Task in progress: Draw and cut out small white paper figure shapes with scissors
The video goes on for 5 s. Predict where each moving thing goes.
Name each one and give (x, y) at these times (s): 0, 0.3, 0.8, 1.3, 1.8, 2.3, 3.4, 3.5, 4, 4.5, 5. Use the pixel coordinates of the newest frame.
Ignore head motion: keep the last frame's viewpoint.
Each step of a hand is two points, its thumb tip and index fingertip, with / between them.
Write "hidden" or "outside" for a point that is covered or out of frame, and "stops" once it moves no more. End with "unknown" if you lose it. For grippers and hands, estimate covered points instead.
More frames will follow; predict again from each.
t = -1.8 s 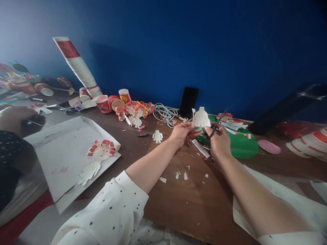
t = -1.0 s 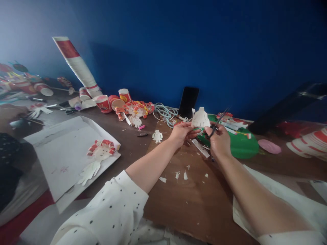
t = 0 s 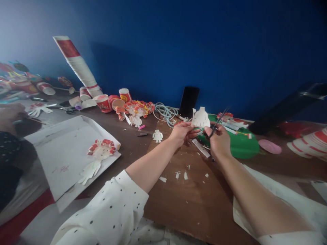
large white paper cutout: (201, 118) (201, 119) (201, 119) (200, 119) (200, 119) (201, 119) (200, 122) (200, 121) (189, 108) (194, 110) (195, 110)
black-handled scissors: (216, 126) (215, 126) (215, 126) (215, 126) (215, 126) (215, 126) (213, 125) (213, 125) (199, 129) stops
left hand: (195, 125)/(193, 123) (195, 125)/(193, 123) (194, 125)/(192, 122) (194, 126)/(193, 124) (194, 125)/(193, 124) (194, 125)/(193, 124) (194, 122)/(190, 123) (194, 122)/(190, 123) (184, 113)/(183, 115) (189, 116)/(188, 117) (190, 115)/(189, 118)
right hand: (204, 127)/(209, 122) (204, 127)/(208, 122) (204, 127)/(209, 122) (203, 127)/(209, 123) (203, 128)/(208, 123) (204, 127)/(209, 123) (201, 128)/(205, 124) (202, 128)/(206, 124) (192, 132)/(192, 131) stops

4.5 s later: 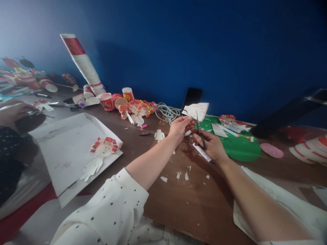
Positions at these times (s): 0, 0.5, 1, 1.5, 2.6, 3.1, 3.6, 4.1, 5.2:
right hand: (193, 134)/(191, 132) (194, 134)/(192, 131) (194, 134)/(191, 132) (194, 134)/(191, 132) (194, 134)/(193, 140) (195, 134)/(194, 140) (195, 134)/(190, 134) stops

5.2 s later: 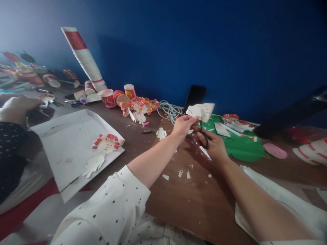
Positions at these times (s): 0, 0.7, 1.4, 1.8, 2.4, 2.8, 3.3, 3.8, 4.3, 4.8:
large white paper cutout: (202, 112) (201, 112) (196, 109) (188, 108) (193, 110) (193, 113) (185, 152) (184, 148) (151, 108) (152, 109)
black-handled scissors: (202, 129) (205, 130) (202, 129) (209, 131) (211, 138) (215, 142) stops
square white paper piece: (222, 129) (222, 129) (222, 129) (222, 129) (222, 129) (222, 129) (222, 128) (226, 124) (221, 131) (221, 131)
left hand: (199, 115)/(195, 120) (201, 116)/(196, 122) (196, 114)/(193, 120) (189, 112)/(186, 116) (192, 114)/(189, 117) (190, 119)/(188, 119) (180, 151)/(179, 152) (179, 148)/(178, 147) (150, 113)/(145, 113) (148, 114)/(145, 115)
right hand: (196, 132)/(193, 133) (200, 131)/(196, 133) (196, 133)/(194, 130) (205, 137)/(209, 132) (215, 143)/(215, 142) (229, 134)/(227, 135) (225, 131)/(230, 132) (229, 128)/(230, 131) (187, 131)/(186, 132) (162, 136)/(164, 131)

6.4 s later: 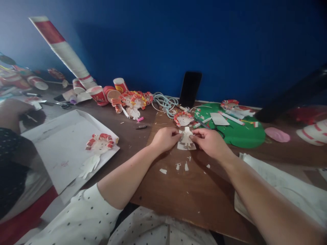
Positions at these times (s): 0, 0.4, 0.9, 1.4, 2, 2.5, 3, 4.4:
left hand: (181, 135)/(179, 139) (180, 136)/(178, 140) (179, 137)/(177, 140) (179, 137)/(177, 139) (179, 137)/(176, 139) (179, 137)/(176, 139) (172, 131)/(172, 133) (181, 158)/(183, 153)
right hand: (190, 136)/(189, 135) (190, 137)/(189, 133) (189, 139)/(188, 133) (189, 139)/(188, 134) (189, 140)/(187, 134) (186, 140)/(186, 139) (182, 142)/(186, 143) (187, 143)/(186, 146)

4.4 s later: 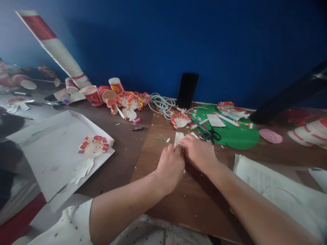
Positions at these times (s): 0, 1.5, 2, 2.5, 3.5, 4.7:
black and silver pen: hidden (225, 146) (224, 131) (222, 111) (208, 126) (191, 130)
right hand: (184, 144)/(183, 148) (229, 148)/(232, 150) unknown

